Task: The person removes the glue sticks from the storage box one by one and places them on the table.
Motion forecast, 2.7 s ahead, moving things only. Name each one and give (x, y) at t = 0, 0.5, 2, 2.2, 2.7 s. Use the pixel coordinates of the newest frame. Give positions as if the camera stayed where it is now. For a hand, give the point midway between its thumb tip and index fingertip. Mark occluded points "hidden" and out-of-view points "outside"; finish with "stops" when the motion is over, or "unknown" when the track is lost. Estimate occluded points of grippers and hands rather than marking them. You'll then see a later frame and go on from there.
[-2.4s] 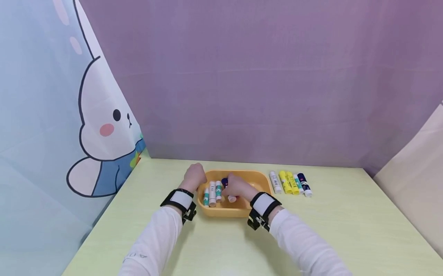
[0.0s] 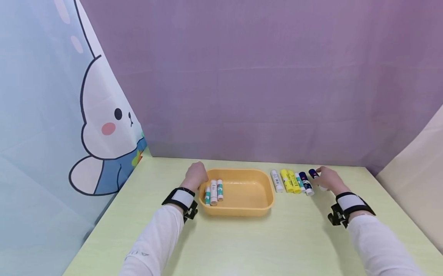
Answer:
right hand: (315, 177) (314, 180) (315, 180) (314, 179) (309, 167)

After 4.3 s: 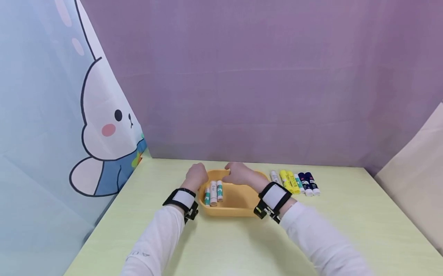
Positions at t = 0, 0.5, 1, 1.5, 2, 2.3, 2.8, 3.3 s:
white and teal glue stick: (219, 191) (219, 191) (219, 191) (219, 191) (219, 191) (220, 191) (223, 190) (229, 177)
right hand: (223, 174) (216, 187) (215, 194) (215, 193) (216, 191) (216, 191) (219, 194) (226, 178)

